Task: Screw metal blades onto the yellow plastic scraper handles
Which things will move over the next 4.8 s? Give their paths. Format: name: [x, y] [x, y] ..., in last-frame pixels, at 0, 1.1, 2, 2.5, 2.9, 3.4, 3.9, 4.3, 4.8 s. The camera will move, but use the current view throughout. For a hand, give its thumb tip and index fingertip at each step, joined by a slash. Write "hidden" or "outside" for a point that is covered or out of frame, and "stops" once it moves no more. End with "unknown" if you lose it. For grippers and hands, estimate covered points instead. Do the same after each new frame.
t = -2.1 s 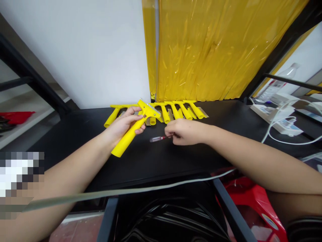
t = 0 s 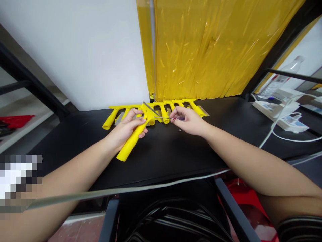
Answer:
yellow scraper with fitted blade: [136, 134] [138, 131] [138, 130] [138, 129] [138, 129] [138, 130] [137, 131] [141, 137] [143, 143]
small red-handled screwdriver: [169, 118] [168, 115] [168, 114] [168, 112] [168, 113] [169, 115] [177, 124] [174, 109] [169, 117]
left hand: [147, 121]/[141, 114] [148, 120]/[138, 114] [147, 119]/[138, 114] [147, 119]/[137, 113] [146, 119]/[136, 113] [149, 120]/[141, 114] [145, 118]/[140, 111] [153, 126]/[151, 120] [159, 131]/[157, 126]
right hand: [172, 122]/[171, 120] [169, 116]/[173, 118] [170, 117]/[173, 115] [171, 112]/[176, 118] [170, 116]/[174, 118] [168, 115]/[173, 123] [184, 132]/[182, 133] [169, 120]/[168, 119] [162, 125]/[162, 122]

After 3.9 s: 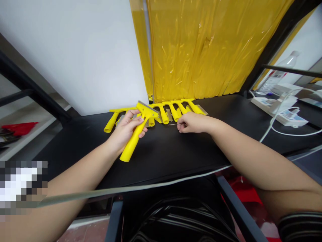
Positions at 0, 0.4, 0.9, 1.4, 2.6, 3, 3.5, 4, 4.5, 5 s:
yellow scraper with fitted blade: [137, 133] [141, 139] [144, 145] [144, 146] [139, 138] [139, 138] [139, 136] stops
small red-handled screwdriver: [177, 124] [172, 110] [167, 117] [166, 120] [166, 118] [166, 118] [165, 117] stops
left hand: [145, 120]/[139, 113] [153, 127]/[151, 121] [159, 132]/[157, 127] [160, 132]/[156, 127] [151, 124]/[143, 118] [151, 124]/[144, 119] [149, 125]/[144, 119] stops
right hand: [184, 132]/[182, 132] [167, 121]/[167, 120] [161, 125]/[161, 123] [161, 125]/[164, 123] [170, 122]/[169, 121] [169, 122]/[170, 122] [165, 120]/[167, 118] [165, 120]/[170, 118] [166, 116]/[171, 120] [168, 112]/[172, 122]

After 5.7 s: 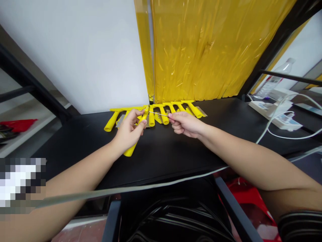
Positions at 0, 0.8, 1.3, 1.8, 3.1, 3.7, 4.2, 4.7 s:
yellow scraper with fitted blade: [137, 132] [131, 127] [135, 127] [143, 132] [204, 106] stops
small red-handled screwdriver: [167, 116] [165, 140] stops
left hand: [147, 122]/[143, 118] [140, 117]/[135, 112] [141, 117]/[134, 112] [148, 119]/[143, 113] [138, 120]/[137, 117] [136, 119]/[134, 119] stops
right hand: [165, 115]/[175, 122] [192, 159]/[189, 151] unknown

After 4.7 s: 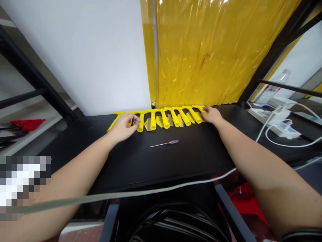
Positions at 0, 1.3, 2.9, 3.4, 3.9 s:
yellow plastic scraper handle: [195, 115] [194, 113] [140, 120] stops
left hand: [138, 124]/[138, 123] [139, 124]/[138, 123] [146, 118]/[145, 123] stops
right hand: [202, 113]/[203, 110] [195, 115]/[196, 110] unknown

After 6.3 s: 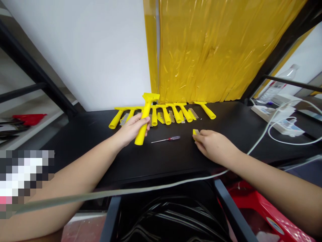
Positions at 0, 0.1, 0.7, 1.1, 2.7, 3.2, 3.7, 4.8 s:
yellow plastic scraper handle: [144, 119] [144, 119] [144, 119] [144, 119] [152, 124] stops
small yellow clamp plate: [194, 132] [189, 135] [172, 135] [174, 134] stops
metal scraper blade: [197, 132] [192, 134] [170, 131] [174, 132] stops
left hand: [151, 118]/[148, 124] [151, 118]/[148, 124] [150, 118]/[147, 124] [151, 118]/[147, 125] [156, 132]/[152, 133] [155, 131]/[152, 132] [152, 130]/[151, 123] [152, 131]/[151, 126]
right hand: [197, 140]/[196, 142] [193, 143]/[190, 143] [182, 134]/[172, 134] [204, 120]/[201, 120] unknown

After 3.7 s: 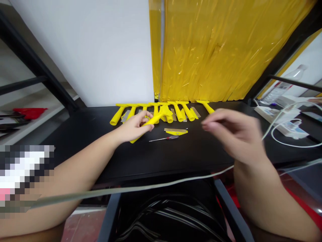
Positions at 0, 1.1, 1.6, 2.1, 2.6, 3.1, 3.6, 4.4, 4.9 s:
yellow plastic scraper handle: [152, 121] [153, 123] [153, 123] [153, 123] [153, 123] [154, 126] [154, 126] [154, 128] [155, 130]
metal scraper blade: [176, 130] [176, 130] [173, 130] [175, 128] [177, 127] [179, 126] [178, 123] [180, 118] [181, 123]
left hand: [153, 127]/[152, 121] [153, 128]/[152, 124] [153, 129]/[152, 124] [153, 129]/[152, 124] [153, 129]/[152, 125] [153, 131]/[154, 125] [151, 132]/[153, 126] [151, 134]/[153, 128] [153, 135]/[155, 130]
right hand: [197, 130]/[190, 128] [181, 128]/[180, 129] [182, 134]/[177, 133] [183, 132]/[179, 132] [184, 129]/[178, 128] [182, 128]/[178, 127] [183, 125]/[181, 124] [184, 119]/[186, 113] [180, 119]/[180, 111]

